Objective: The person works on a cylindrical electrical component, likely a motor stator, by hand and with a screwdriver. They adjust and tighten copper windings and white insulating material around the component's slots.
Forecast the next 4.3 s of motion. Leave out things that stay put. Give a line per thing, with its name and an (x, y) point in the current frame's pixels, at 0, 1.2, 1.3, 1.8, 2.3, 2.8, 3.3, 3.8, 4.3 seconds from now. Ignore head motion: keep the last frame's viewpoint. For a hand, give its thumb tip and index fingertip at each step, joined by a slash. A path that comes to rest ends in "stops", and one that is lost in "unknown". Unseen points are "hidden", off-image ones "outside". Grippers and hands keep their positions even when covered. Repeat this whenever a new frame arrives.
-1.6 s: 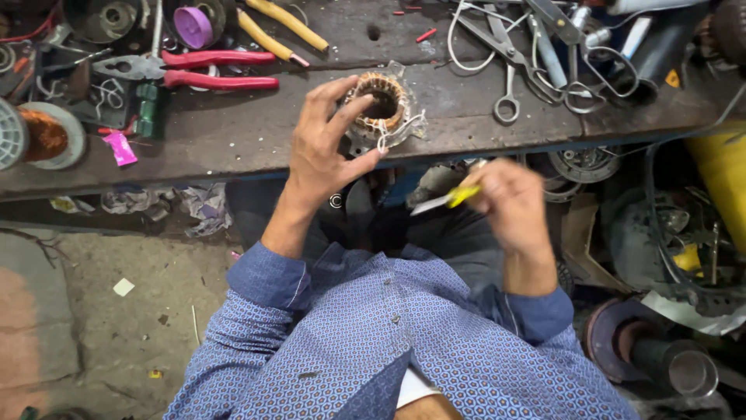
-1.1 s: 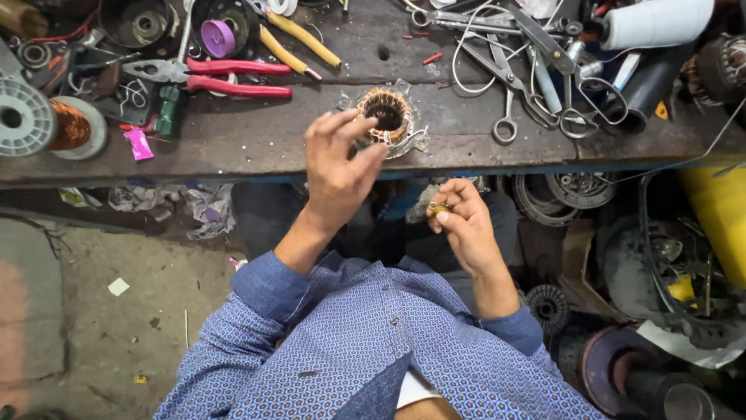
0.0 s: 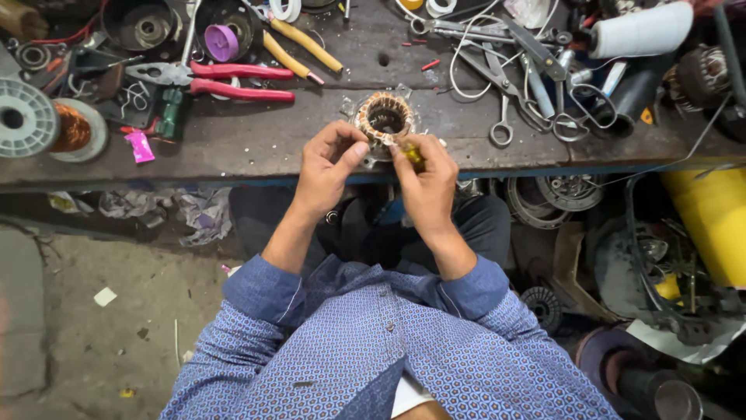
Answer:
copper-wound motor stator: (385, 123) (390, 122) (392, 123) (386, 119) (390, 129) (385, 137) stops
yellow-handled screwdriver: (410, 153) (414, 181) (420, 191) (503, 202) (478, 242) (475, 185) (442, 172) (440, 154) (440, 161)
white binding string: (384, 139) (399, 159) (403, 168) (440, 183) (421, 194) (389, 179) (389, 179) (389, 179) (385, 169)
left hand: (365, 148)/(363, 145) (388, 161)/(381, 139) (390, 161)/(383, 141) (392, 156)/(378, 145) (391, 157)/(389, 144) (387, 174)/(371, 100) (382, 173)/(368, 114) stops
right hand: (396, 149)/(403, 141) (409, 186)/(399, 186) (410, 194)/(401, 189) (492, 208)/(495, 203) (473, 259)/(457, 245) (462, 188)/(473, 171) (429, 172)/(430, 160) (429, 155)/(431, 151) (430, 164)/(432, 160)

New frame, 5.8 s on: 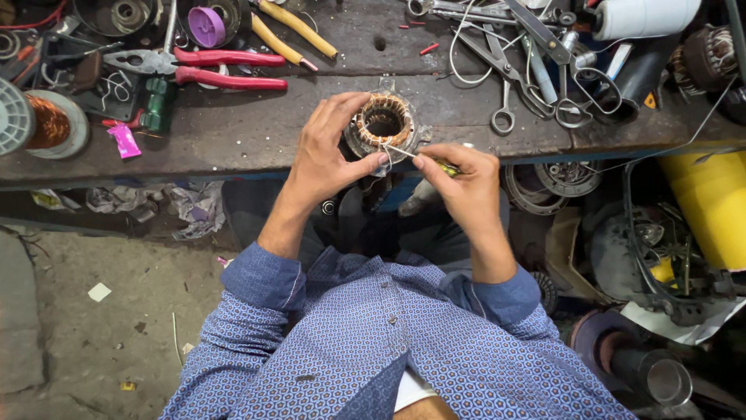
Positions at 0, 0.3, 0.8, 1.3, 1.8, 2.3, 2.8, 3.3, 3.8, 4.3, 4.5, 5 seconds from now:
yellow-handled screwdriver: (434, 163) (433, 163) (612, 70) (624, 134) (671, 194) (532, 157) (457, 182) (429, 184) (415, 177) (408, 177) (410, 176) (423, 164)
white binding string: (387, 157) (389, 158) (506, 94) (490, 161) (424, 145) (424, 145) (424, 145) (424, 145) (424, 145) (424, 138) (426, 136) (423, 131)
left hand: (384, 158)/(366, 95) (384, 159)/(366, 95) (384, 158)/(368, 97) (385, 155)/(381, 117) (384, 152)/(394, 136) (387, 145)/(389, 131) (410, 332)/(425, 315) (398, 183)/(371, 138) (405, 179)/(381, 114) (393, 174)/(389, 120) (392, 173)/(387, 123) (398, 176)/(389, 119)
right hand: (419, 159)/(422, 150) (417, 161)/(419, 150) (628, 78)/(594, 75) (618, 145)/(646, 134) (675, 195)/(690, 189) (525, 166)/(537, 149) (453, 187)/(466, 159) (425, 192)/(430, 169) (416, 181)/(416, 166) (406, 178)/(409, 165) (407, 175)/(411, 162) (425, 169)/(429, 157)

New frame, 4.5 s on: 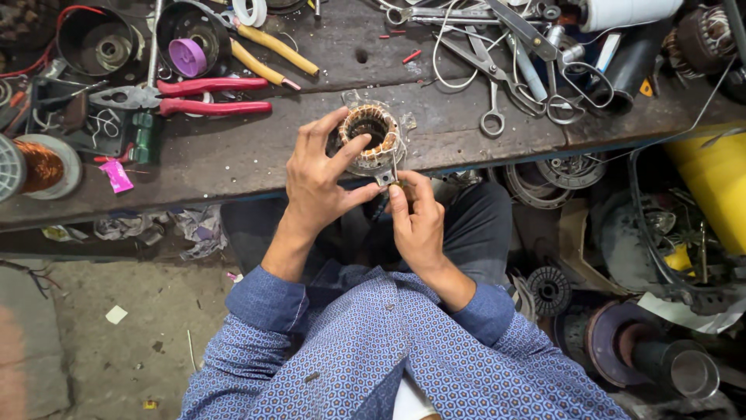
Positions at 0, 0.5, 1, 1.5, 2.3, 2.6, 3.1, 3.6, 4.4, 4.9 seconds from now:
yellow-handled screwdriver: (396, 187) (409, 174) (523, 142) (686, 211) (406, 184) (404, 189) (399, 188) (668, 230) (399, 191) (400, 188)
white binding string: (402, 149) (399, 144) (458, 137) (426, 146) (380, 159) (380, 159) (381, 164) (528, 173) (364, 170) (364, 170)
left hand: (378, 185)/(367, 136) (383, 187)/(368, 132) (386, 187)/(366, 130) (387, 188)/(366, 130) (361, 160)/(341, 115) (361, 161)/(343, 116) (362, 163)/(344, 117) (357, 156)/(321, 101) (359, 161)/(329, 108) (357, 162)/(332, 115)
right hand: (393, 185)/(397, 172) (410, 179)/(414, 166) (539, 144)/(527, 134) (668, 197)/(700, 195) (396, 185)/(403, 172) (392, 191)/(396, 181) (388, 186)/(393, 175) (546, 184)/(570, 169) (397, 197)/(401, 183) (398, 193)/(396, 177)

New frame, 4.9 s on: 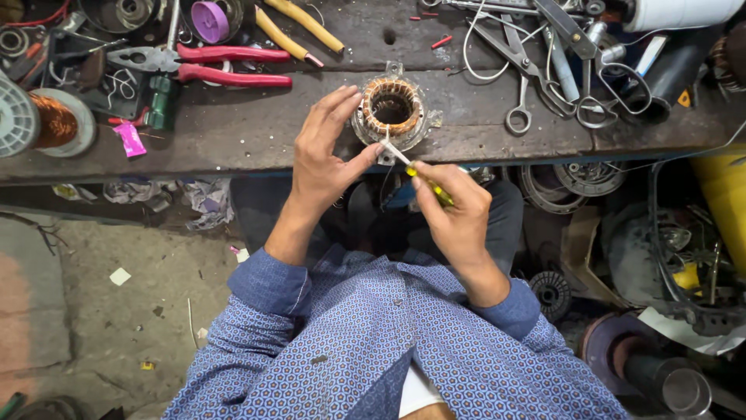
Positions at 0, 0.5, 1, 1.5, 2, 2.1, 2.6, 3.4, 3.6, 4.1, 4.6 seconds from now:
yellow-handled screwdriver: (421, 177) (408, 172) (536, 150) (437, 124) (444, 120) (446, 123) (442, 147) (407, 188) (402, 184) stops
left hand: (378, 146)/(358, 95) (370, 136)/(367, 102) (378, 145)/(367, 106) (377, 148)/(364, 109) (391, 141)/(390, 122) (391, 142)/(391, 125) (380, 136)/(374, 110) stops
right hand: (418, 182)/(418, 165) (422, 187)/(416, 166) (540, 151)/(556, 144) (446, 138)/(446, 125) (463, 128)/(465, 113) (465, 128)/(468, 111) (441, 152)/(449, 140) (398, 183)/(401, 169) (393, 187)/(395, 173) (393, 184)/(397, 168) (390, 186)/(394, 164)

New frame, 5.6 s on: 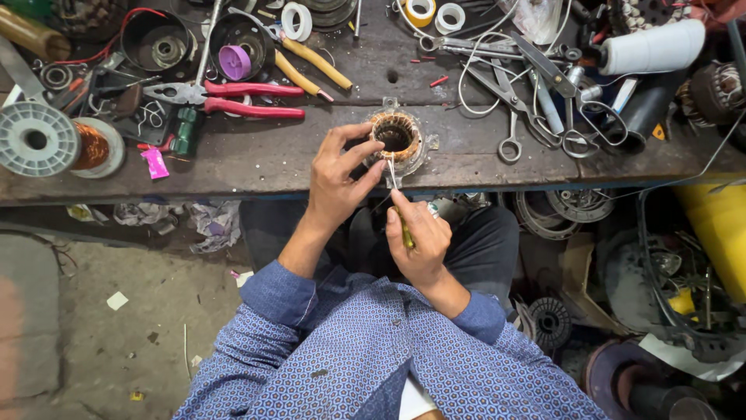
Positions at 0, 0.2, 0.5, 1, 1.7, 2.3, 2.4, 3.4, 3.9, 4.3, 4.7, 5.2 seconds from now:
copper-wound motor stator: (394, 141) (394, 139) (394, 139) (395, 138) (394, 139) (398, 138) (398, 135) (397, 145) (402, 151) (406, 146) (404, 147) (413, 149)
yellow-handled screwdriver: (400, 207) (400, 204) (400, 203) (400, 203) (400, 204) (399, 200) (407, 194) (411, 194) (417, 193) (409, 192) (403, 190) (431, 169)
white binding string: (392, 170) (392, 170) (392, 170) (392, 170) (392, 170) (392, 170) (392, 170) (392, 170) (392, 170) (420, 180) (414, 177) (430, 196)
left hand: (382, 163)/(378, 142) (382, 163)/(378, 141) (382, 162)/(379, 142) (383, 163)/(380, 142) (383, 163)/(379, 143) (383, 161)/(380, 141) (384, 161)/(382, 139) (392, 174)/(383, 131) (400, 183)/(389, 145) (389, 182)/(387, 146) (387, 183)/(384, 140) (324, 313)/(320, 299)
right hand: (392, 206)/(396, 188) (391, 206)/(396, 186) (391, 205)/(396, 185) (389, 205)/(394, 185) (390, 204)/(395, 185) (388, 201)/(394, 181) (399, 197)/(402, 177) (397, 203)/(396, 189) (397, 190)/(391, 185) (401, 187)/(399, 178) (400, 191)/(399, 181) (436, 209)/(436, 196)

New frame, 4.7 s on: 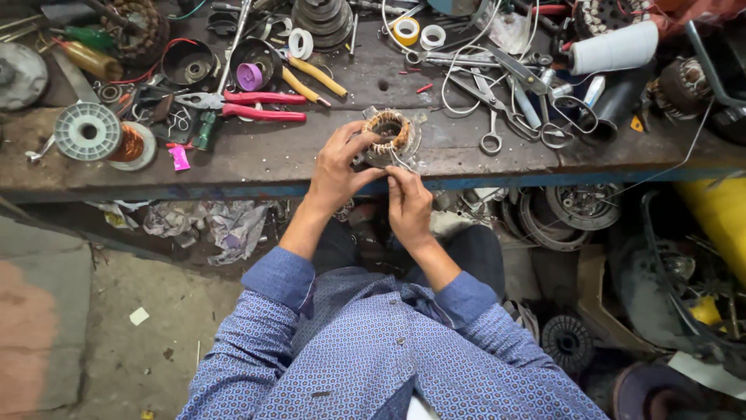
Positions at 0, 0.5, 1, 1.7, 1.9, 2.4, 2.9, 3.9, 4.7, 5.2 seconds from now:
copper-wound motor stator: (390, 135) (398, 137) (410, 132) (408, 132) (409, 134) (406, 133) (405, 131) (402, 126) stops
yellow-handled screwdriver: (394, 177) (416, 157) (440, 135) (440, 140) (440, 139) (437, 141) (437, 138) stops
white binding string: (401, 162) (414, 178) stops
left hand: (380, 171)/(374, 131) (329, 310)/(327, 297) (315, 340)/(316, 335) (332, 348)/(339, 331) (338, 332)/(340, 322) (331, 333)/(335, 316) (332, 311)/(332, 289) (340, 308)/(344, 283) (337, 312)/(337, 297) (334, 321)/(338, 311)
right hand: (391, 179)/(390, 169) (420, 188)/(419, 176) (420, 142)/(435, 109) (428, 143)/(440, 112) (427, 143)/(439, 112) (424, 146)/(436, 114) (423, 146)/(434, 116) (417, 147)/(430, 115) (418, 145)/(427, 113) (426, 140)/(433, 109)

